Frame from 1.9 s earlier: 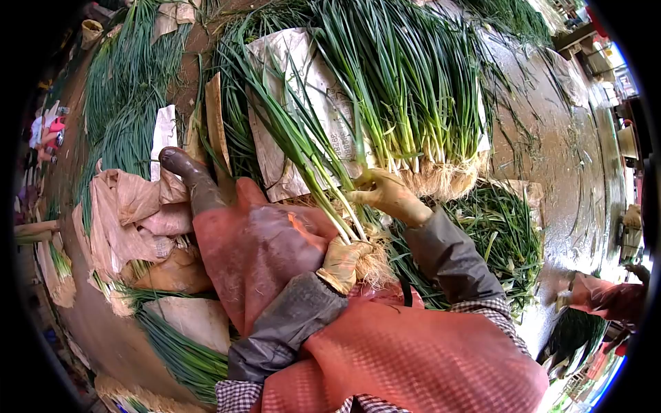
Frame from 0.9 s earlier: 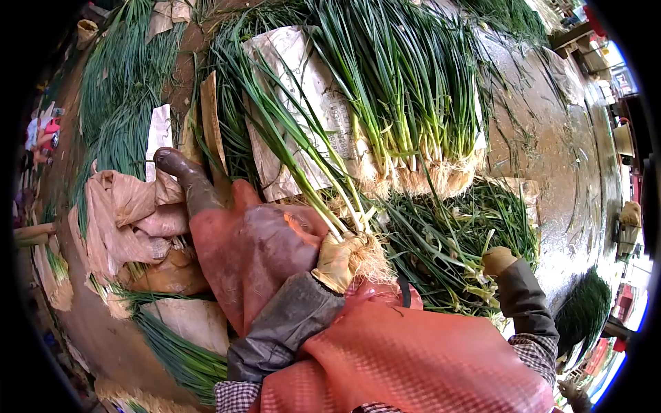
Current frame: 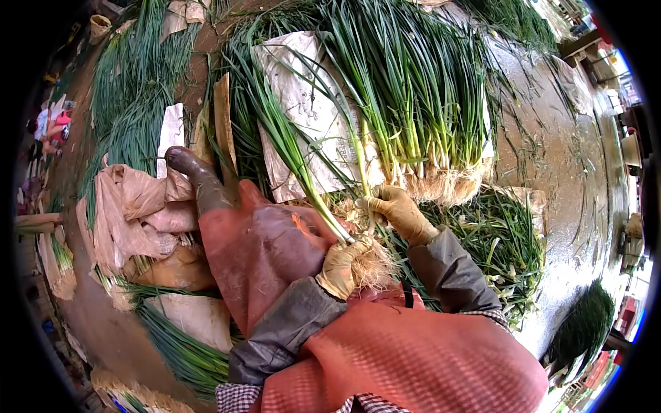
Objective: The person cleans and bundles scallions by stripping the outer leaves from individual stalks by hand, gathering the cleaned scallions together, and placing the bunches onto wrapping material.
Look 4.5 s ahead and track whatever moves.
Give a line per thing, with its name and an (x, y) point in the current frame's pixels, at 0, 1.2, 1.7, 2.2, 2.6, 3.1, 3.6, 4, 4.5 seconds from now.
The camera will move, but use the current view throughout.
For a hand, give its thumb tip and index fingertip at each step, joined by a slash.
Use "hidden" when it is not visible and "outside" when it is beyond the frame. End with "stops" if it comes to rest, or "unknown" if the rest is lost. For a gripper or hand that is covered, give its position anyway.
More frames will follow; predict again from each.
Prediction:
bunch of scallions with roots: (318, 188) (262, 172) (291, 171) (327, 180) (319, 177) (329, 182) (330, 185) (333, 187) (339, 178)
left hand: (367, 246)/(372, 238) (310, 267)/(330, 233) (346, 223)/(349, 216) (366, 227)/(370, 219) (366, 231)/(367, 221) (366, 235)/(372, 229) (364, 235)/(369, 229) (369, 237)/(373, 228) (370, 236)/(376, 221)
right hand: (364, 201)/(366, 209) (451, 287)/(456, 282) (350, 155)/(355, 146) (430, 242)/(439, 240) (384, 173)/(386, 180) (418, 238)/(418, 233) (411, 248)/(413, 251) (383, 228)/(377, 215) (434, 237)/(436, 238)

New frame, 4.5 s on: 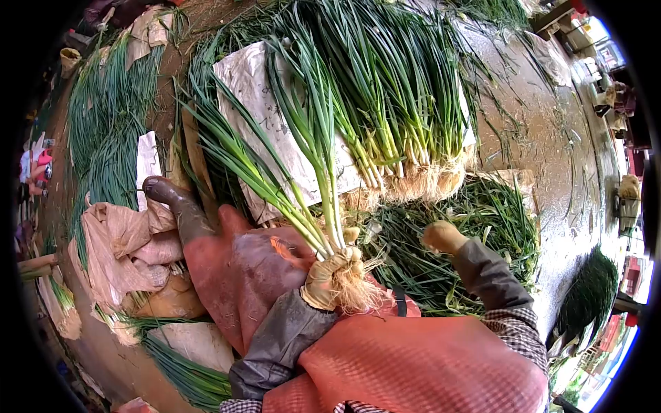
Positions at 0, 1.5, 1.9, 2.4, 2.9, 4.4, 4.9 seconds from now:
left hand: (349, 255)/(354, 237) (338, 257)/(337, 239) (328, 259)/(344, 242) (333, 262)/(351, 242) (343, 251)/(350, 239) (337, 258)/(345, 243) (326, 263)/(346, 245)
right hand: (422, 237)/(424, 237) (452, 276)/(457, 278) (351, 168)/(357, 161) (382, 217)/(391, 223) (350, 186)/(345, 196) (337, 214)/(334, 218) (438, 269)/(434, 270)

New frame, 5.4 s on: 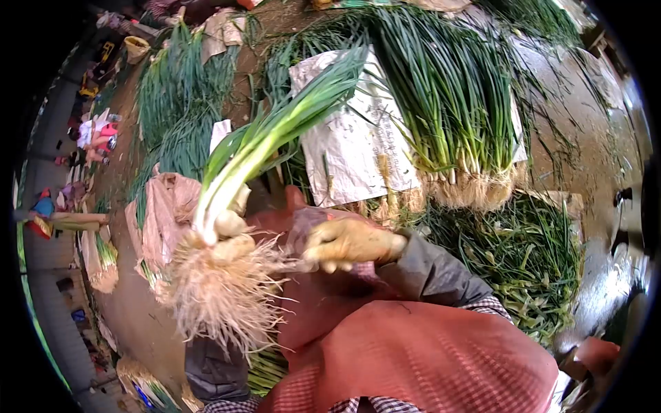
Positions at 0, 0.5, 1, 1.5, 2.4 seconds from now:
bunch of scallions with roots: (248, 160) (78, 256) (87, 391) (251, 392) (272, 359)
left hand: (243, 248)/(268, 220) (81, 375)/(74, 351) outside (268, 412)/(268, 405) (301, 407)/(303, 409)
right hand: (311, 251)/(315, 261) (121, 261)/(125, 265) (268, 181)/(272, 185) (214, 259)/(216, 263) (257, 303)/(251, 309)

